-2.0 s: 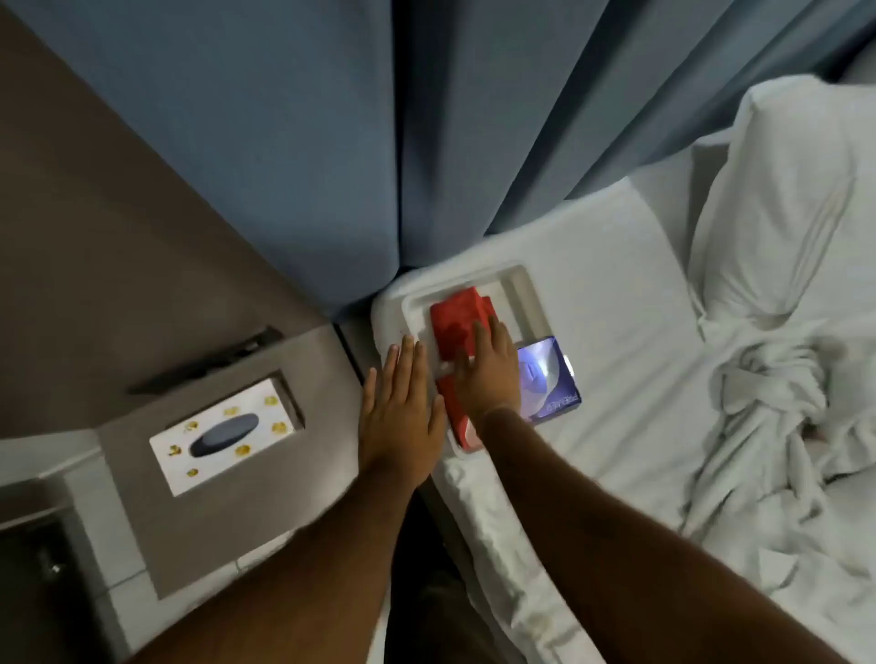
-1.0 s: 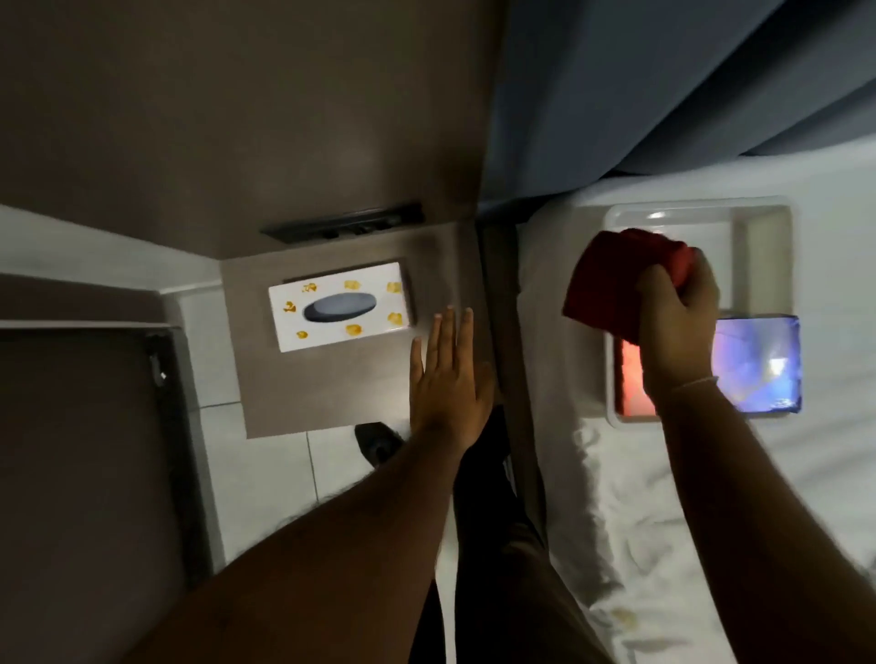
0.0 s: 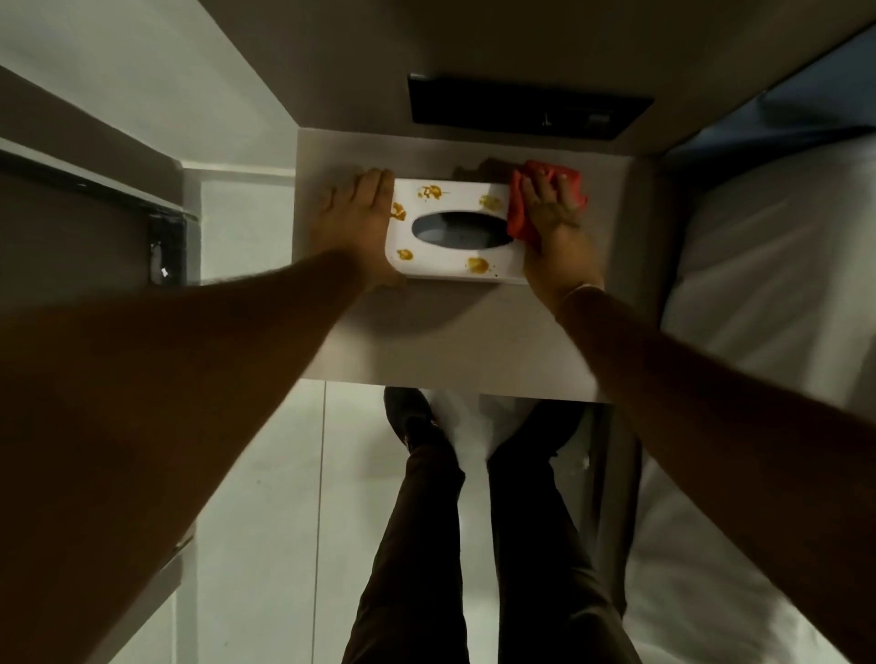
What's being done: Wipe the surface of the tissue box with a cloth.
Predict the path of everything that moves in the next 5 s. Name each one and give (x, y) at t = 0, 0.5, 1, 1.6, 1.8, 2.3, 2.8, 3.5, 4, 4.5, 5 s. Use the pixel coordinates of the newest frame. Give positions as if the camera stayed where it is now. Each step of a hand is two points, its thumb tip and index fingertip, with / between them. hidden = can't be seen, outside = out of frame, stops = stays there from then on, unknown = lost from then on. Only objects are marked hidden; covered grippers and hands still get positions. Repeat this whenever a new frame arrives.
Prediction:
red cloth: (545, 199) (539, 275) (502, 263) (401, 224) (416, 191) (531, 189) (396, 237) (523, 177) (482, 256) (399, 218) (846, 235)
left hand: (409, 274)/(385, 172) (406, 282)/(389, 175) (398, 284)/(379, 169) (393, 275)/(374, 191) (406, 280)/(372, 178) (400, 285)/(378, 177) (389, 271)/(369, 197) (400, 284)/(373, 184) (399, 283)/(375, 183) (394, 240)/(379, 221) (672, 315)/(687, 218)
right hand: (537, 238)/(530, 181) (525, 313)/(531, 261) (474, 297)/(488, 245) (383, 269)/(377, 209) (401, 238)/(392, 174) (496, 218)/(506, 163) (394, 283)/(371, 226) (510, 218)/(507, 161) (464, 306)/(461, 246) (407, 242)/(408, 217) (839, 252)/(845, 216)

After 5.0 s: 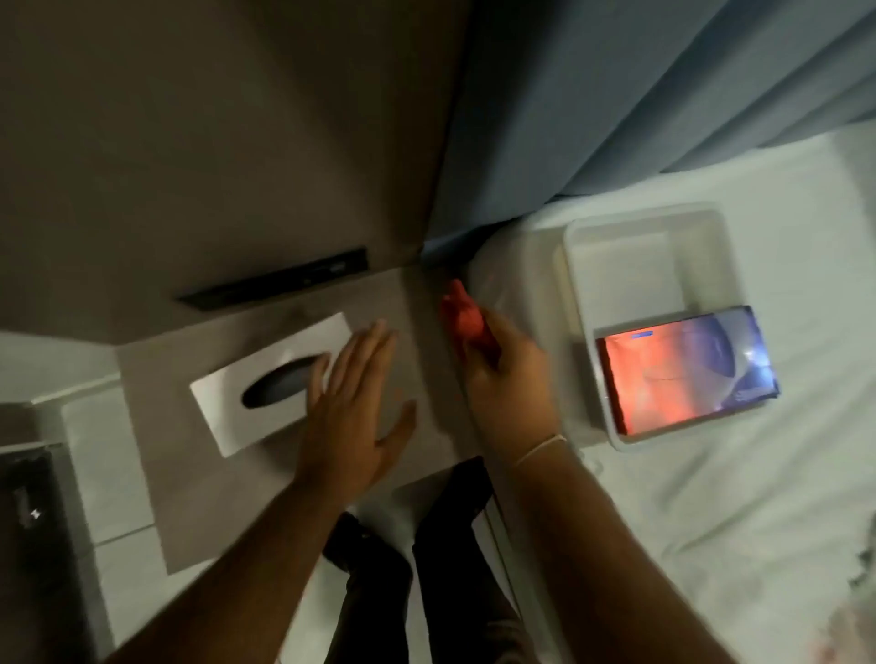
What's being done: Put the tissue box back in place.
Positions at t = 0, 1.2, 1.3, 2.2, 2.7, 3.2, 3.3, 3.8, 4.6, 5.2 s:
red cloth: (465, 319) (636, 274) (633, 272) hidden hidden hidden hidden hidden hidden hidden
left hand: (412, 400)/(387, 334) (453, 360)/(431, 318) (401, 369)/(370, 334) (253, 396)/(225, 415) (258, 393)/(230, 410) (254, 392)/(230, 405) (254, 392)/(232, 405) (251, 391)/(221, 411) stops
right hand: (463, 333)/(461, 307) (629, 294)/(624, 288) (623, 297)/(618, 281) (314, 352)/(352, 343) (323, 362)/(359, 351) (325, 363)/(359, 351) (326, 364)/(359, 352) (327, 361)/(361, 351) (321, 363)/(364, 346) (328, 367)/(362, 355)

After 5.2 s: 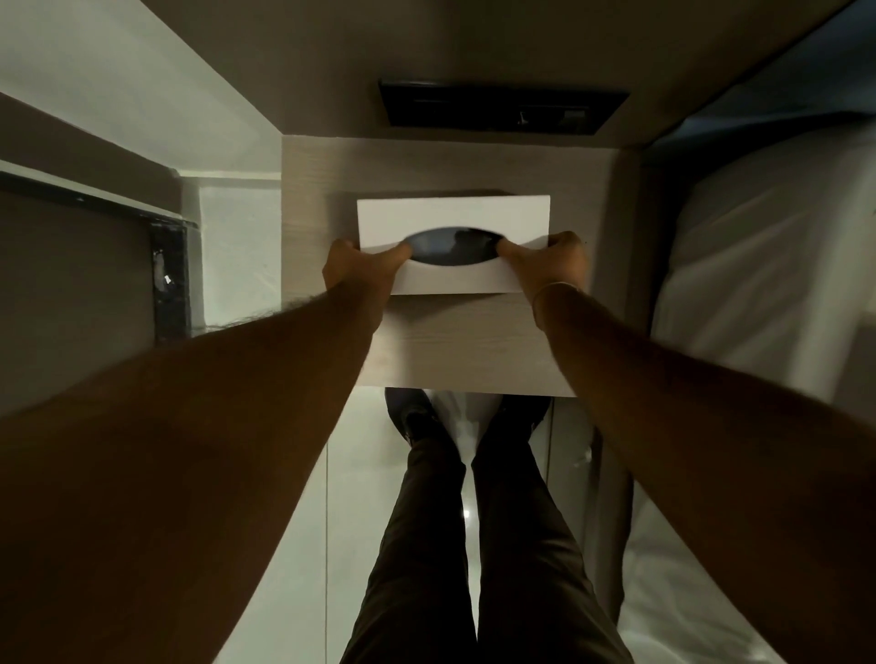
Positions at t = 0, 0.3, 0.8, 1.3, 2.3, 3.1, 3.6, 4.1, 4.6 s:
right hand: (498, 241)/(534, 243) (499, 238)/(533, 237) (493, 234)/(526, 242) (493, 234)/(516, 250) (493, 233)/(520, 246) (489, 235)/(526, 238) (482, 242)/(516, 249) stops

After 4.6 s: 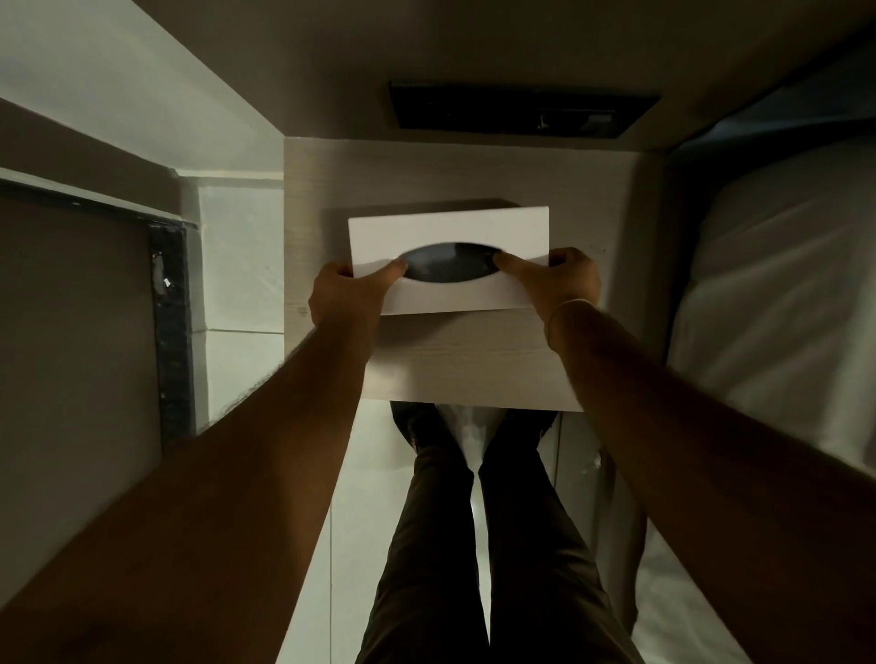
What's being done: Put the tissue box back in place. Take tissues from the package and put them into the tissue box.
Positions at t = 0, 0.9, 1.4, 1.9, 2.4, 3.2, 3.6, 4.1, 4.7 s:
white tissue box cover with oval slot: (450, 261) (450, 257) (451, 256) (461, 254) (460, 360) (463, 340) stops
left hand: (402, 255)/(364, 266) (405, 257)/(367, 264) (405, 256)/(362, 262) (411, 250)/(361, 255) (413, 350)/(364, 356) (525, 355)/(452, 301) outside outside outside
right hand: (498, 253)/(531, 259) (496, 250)/(527, 253) (500, 248)/(529, 252) (511, 248)/(549, 251) (504, 359)/(545, 358) (669, 342)/(689, 333) outside outside outside

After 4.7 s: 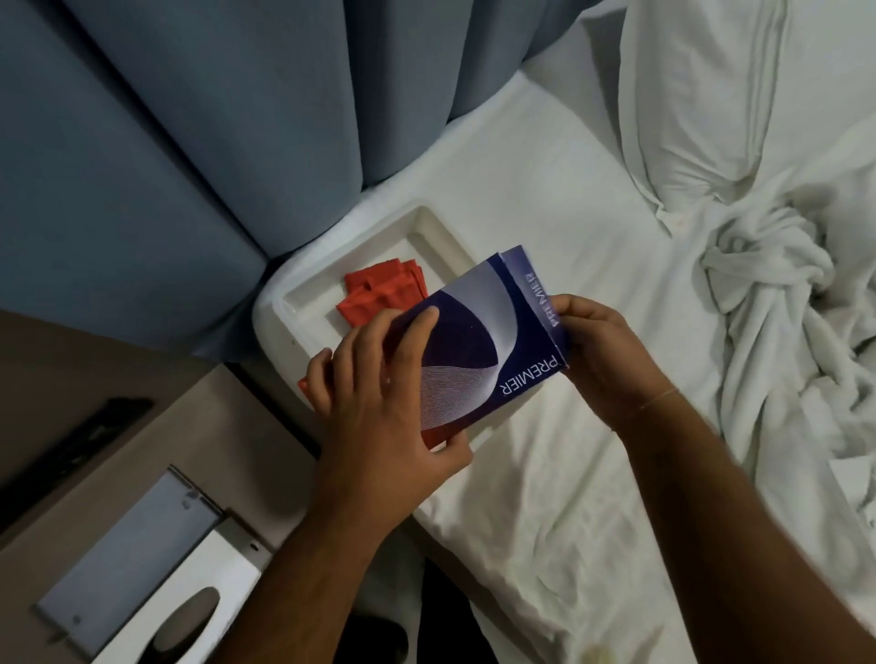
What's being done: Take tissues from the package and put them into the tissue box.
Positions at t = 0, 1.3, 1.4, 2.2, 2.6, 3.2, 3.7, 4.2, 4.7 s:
blue and red Premier tissue package: (441, 363) (458, 353) (466, 347) (450, 365) (455, 359) (535, 319) (535, 319) hidden hidden
stack of white tissues: hidden hidden hidden (625, 280) (702, 234) (189, 545) (14, 646) (87, 598) (79, 597)
left hand: (465, 431)/(421, 310) (479, 434)/(442, 313) (488, 427)/(453, 306) (492, 430)/(456, 340) (517, 364)/(458, 302) (137, 545)/(142, 529) (4, 662)/outside (56, 621)/(69, 612) (32, 637)/(36, 623)
right hand: (550, 327)/(526, 318) (545, 322)/(534, 328) (556, 315)/(545, 317) (662, 240)/(677, 232) (829, 191)/(870, 140) (302, 455)/(300, 440) (135, 542)/(132, 515) (171, 529)/(179, 514) (166, 513)/(172, 503)

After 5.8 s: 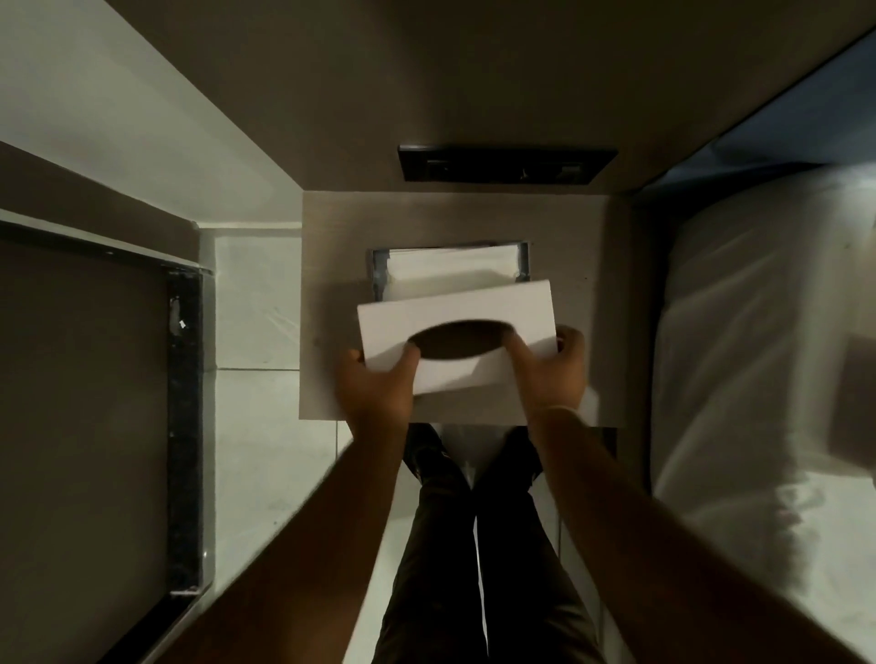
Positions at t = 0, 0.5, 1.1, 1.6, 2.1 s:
white tissue box cover with oval slot: (460, 338) (446, 276) (456, 272) (457, 275) (458, 280)
left hand: (415, 338)/(374, 344) (404, 279)/(366, 283) (414, 277)/(377, 279) (416, 278)/(378, 280) (418, 281)/(391, 281)
right hand: (506, 325)/(541, 323) (487, 267)/(508, 282) (496, 266)/(516, 282) (493, 268)/(520, 282) (493, 276)/(527, 285)

